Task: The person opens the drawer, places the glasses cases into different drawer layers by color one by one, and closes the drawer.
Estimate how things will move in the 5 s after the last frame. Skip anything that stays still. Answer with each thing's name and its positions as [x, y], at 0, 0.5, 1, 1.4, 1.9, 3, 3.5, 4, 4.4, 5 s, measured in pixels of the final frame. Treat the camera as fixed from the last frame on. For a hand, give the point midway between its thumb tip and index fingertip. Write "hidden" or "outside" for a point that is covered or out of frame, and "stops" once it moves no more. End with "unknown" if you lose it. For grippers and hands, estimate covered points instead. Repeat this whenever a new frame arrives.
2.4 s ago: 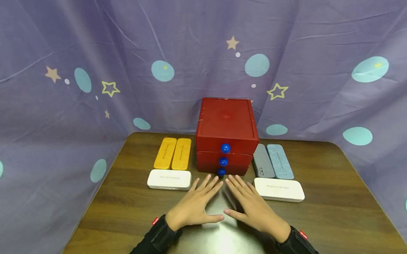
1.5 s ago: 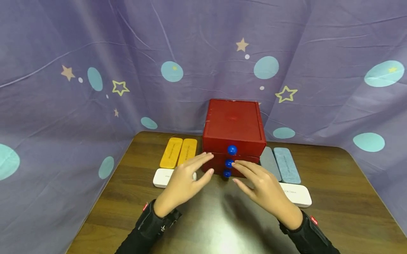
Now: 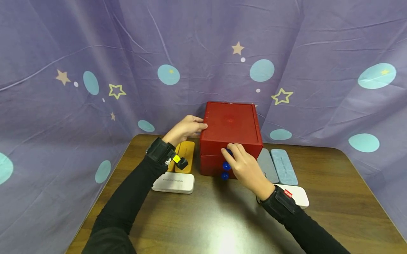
red drawer with blue knob: [231, 148] [231, 151] [231, 156] [231, 159] [231, 163] [231, 169] stops
right hand: [230, 153] [230, 156] [230, 167] [230, 173] [230, 179] [230, 193] [230, 194] [244, 192] [273, 180] [282, 184]

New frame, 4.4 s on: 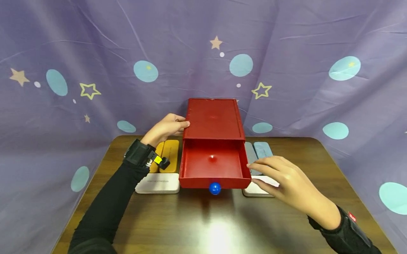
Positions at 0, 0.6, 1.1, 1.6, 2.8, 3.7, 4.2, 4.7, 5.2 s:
right hand: [255, 174] [264, 176] [268, 181] [269, 187] [268, 191] [272, 196] [272, 197] [274, 198] [274, 191]

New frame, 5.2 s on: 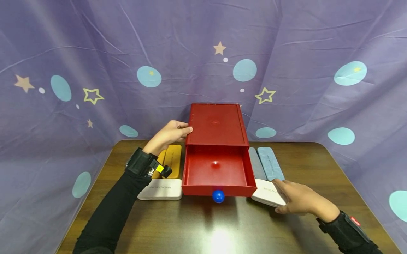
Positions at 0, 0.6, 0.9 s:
white glasses case: [273, 195] [297, 152] [291, 129]
right hand: [278, 198] [301, 157] [296, 135]

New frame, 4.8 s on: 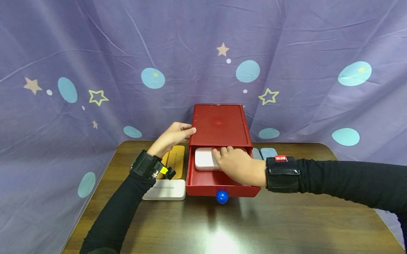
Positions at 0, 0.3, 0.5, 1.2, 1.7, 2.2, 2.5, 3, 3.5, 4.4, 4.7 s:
right hand: [224, 162] [225, 160] [226, 165] [226, 159] [222, 157] [236, 151] [250, 144] [274, 138] [285, 137] [285, 152] [281, 159]

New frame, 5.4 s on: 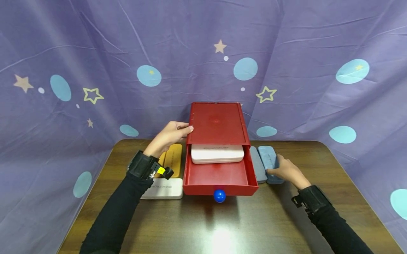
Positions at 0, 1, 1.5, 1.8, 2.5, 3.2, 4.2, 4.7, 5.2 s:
light blue glasses case: [271, 164] [270, 165] [270, 165] [273, 165] [278, 167] [285, 168] [289, 138] [279, 132] [262, 136]
right hand: [278, 164] [276, 166] [276, 167] [279, 166] [283, 166] [293, 165] [294, 138] [286, 132] [267, 136]

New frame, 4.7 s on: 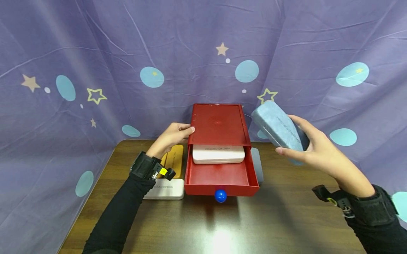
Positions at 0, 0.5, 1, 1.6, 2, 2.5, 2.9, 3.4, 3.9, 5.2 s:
light blue glasses case: [280, 131] [264, 134] [249, 139] [239, 144] [234, 151] [230, 160] [228, 164] [226, 168] [223, 168] [221, 170]
right hand: [287, 133] [268, 137] [255, 141] [245, 147] [239, 153] [234, 160] [232, 165] [230, 170] [227, 170] [228, 172]

